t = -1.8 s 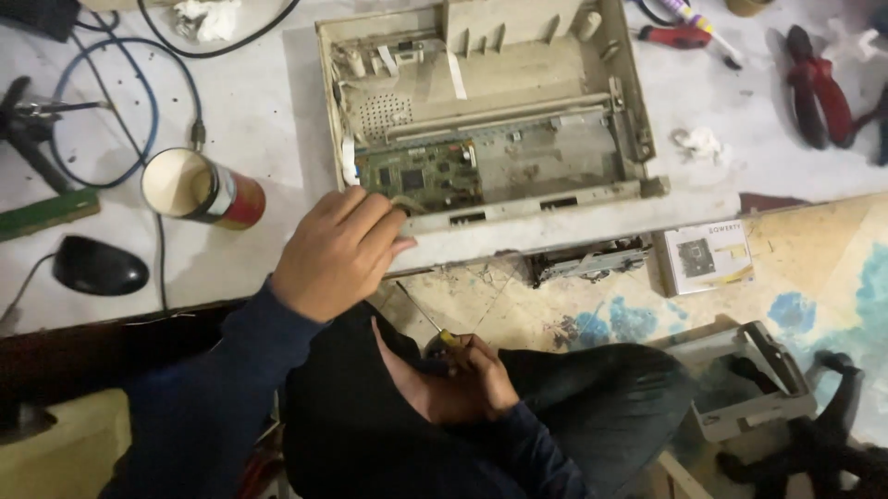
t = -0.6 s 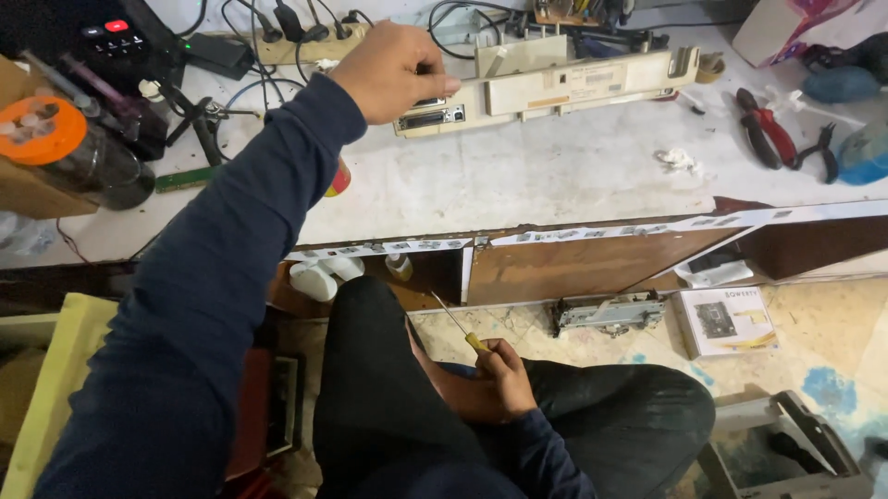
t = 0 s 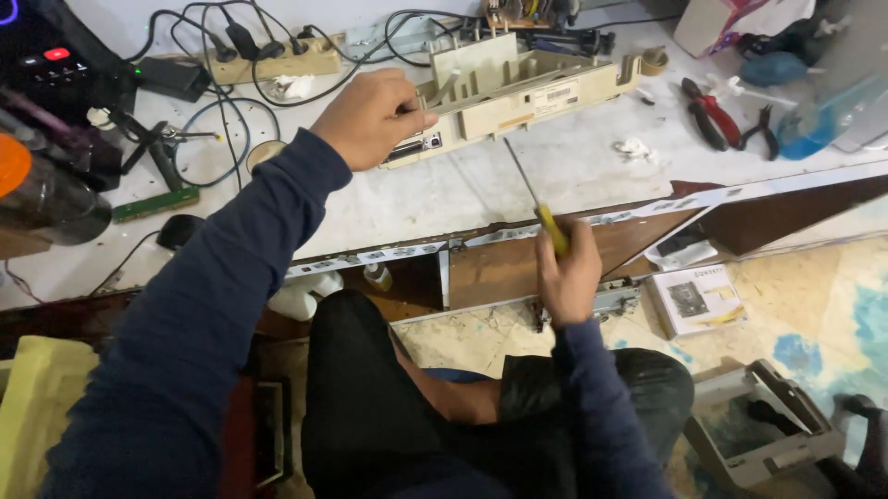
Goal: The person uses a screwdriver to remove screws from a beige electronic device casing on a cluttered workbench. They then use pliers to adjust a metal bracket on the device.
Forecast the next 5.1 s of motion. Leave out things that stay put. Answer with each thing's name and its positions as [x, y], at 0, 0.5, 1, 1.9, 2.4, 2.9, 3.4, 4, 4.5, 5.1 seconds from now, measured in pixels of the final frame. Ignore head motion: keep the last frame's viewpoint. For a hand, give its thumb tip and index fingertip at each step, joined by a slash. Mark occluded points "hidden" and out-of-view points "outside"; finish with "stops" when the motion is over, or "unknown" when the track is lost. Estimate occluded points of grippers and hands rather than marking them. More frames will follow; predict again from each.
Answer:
beige electronic device casing: [511, 103] [491, 98] [493, 90] [493, 95] [495, 97] [495, 100] [495, 102] [497, 101] [493, 93] [483, 105]
yellow-handled screwdriver: [542, 212] [529, 162] stops
black needle-nose pliers: [762, 129] [762, 129] [764, 131] [752, 176] [427, 212] [434, 196] [450, 194] [450, 181] [463, 161] [454, 198]
left hand: [432, 113]/[400, 125] [413, 129]/[390, 135] [409, 121]/[390, 122] [409, 120]/[392, 128] [419, 117]/[399, 122] [417, 122]/[400, 130] [417, 125]/[399, 134] [419, 129]/[402, 137] [424, 129]/[403, 139] [424, 138]/[402, 144]
right hand: [542, 236]/[550, 225] [551, 168]/[558, 154] [780, 148]/[786, 150] [772, 193]/[741, 195] [459, 231]/[431, 207] [448, 189]/[428, 194] [454, 185]/[441, 193] [456, 169]/[440, 179] [466, 148]/[464, 169] [469, 186]/[447, 199]

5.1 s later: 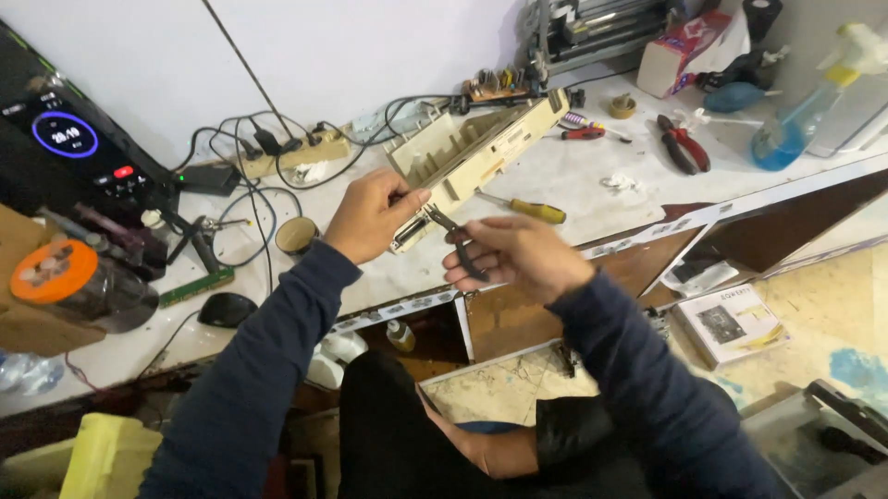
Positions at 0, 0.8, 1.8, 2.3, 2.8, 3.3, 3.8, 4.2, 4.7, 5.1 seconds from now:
black needle-nose pliers: [458, 240] [440, 253] [432, 276] [444, 257] [441, 253] [443, 252] [431, 233] [452, 239] [518, 220] [519, 221]
right hand: [467, 225]/[451, 240] [454, 248]/[428, 253] [433, 260]/[423, 270] [437, 240]/[431, 249] [443, 241]/[434, 252] [444, 241]/[435, 253] [440, 235]/[441, 245] [464, 241]/[464, 241] [519, 238]/[519, 220] [538, 215]/[545, 203]

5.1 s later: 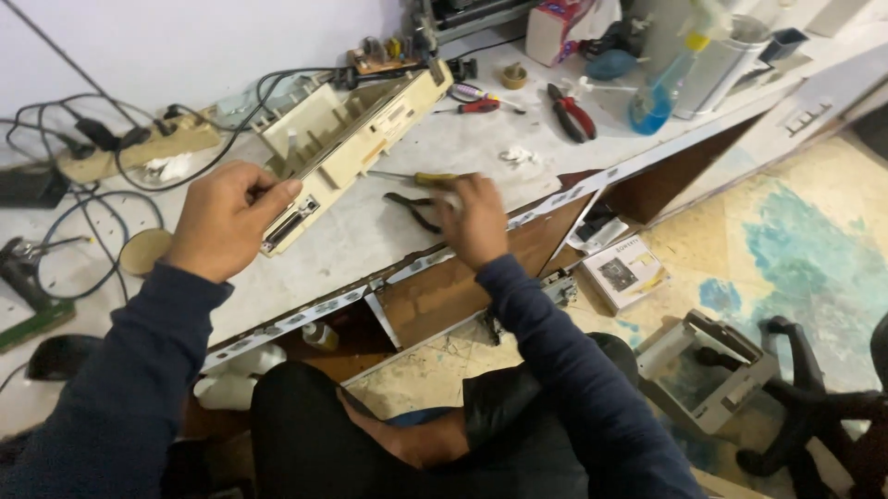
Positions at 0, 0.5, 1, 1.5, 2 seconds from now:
beige electronic device casing: [350, 144] [354, 141] [356, 138] [360, 130] [361, 132]
yellow-handled screwdriver: [420, 177] [421, 175] [472, 259] [441, 253] [425, 252]
left hand: [297, 187]/[276, 194] [299, 186]/[281, 193] [314, 185]/[297, 197] [322, 174]/[304, 191] [326, 172]/[285, 201]
right hand: [435, 198]/[441, 184] [436, 180]/[443, 169] [489, 274]/[522, 255] [447, 254]/[476, 239] [439, 251]/[465, 236]

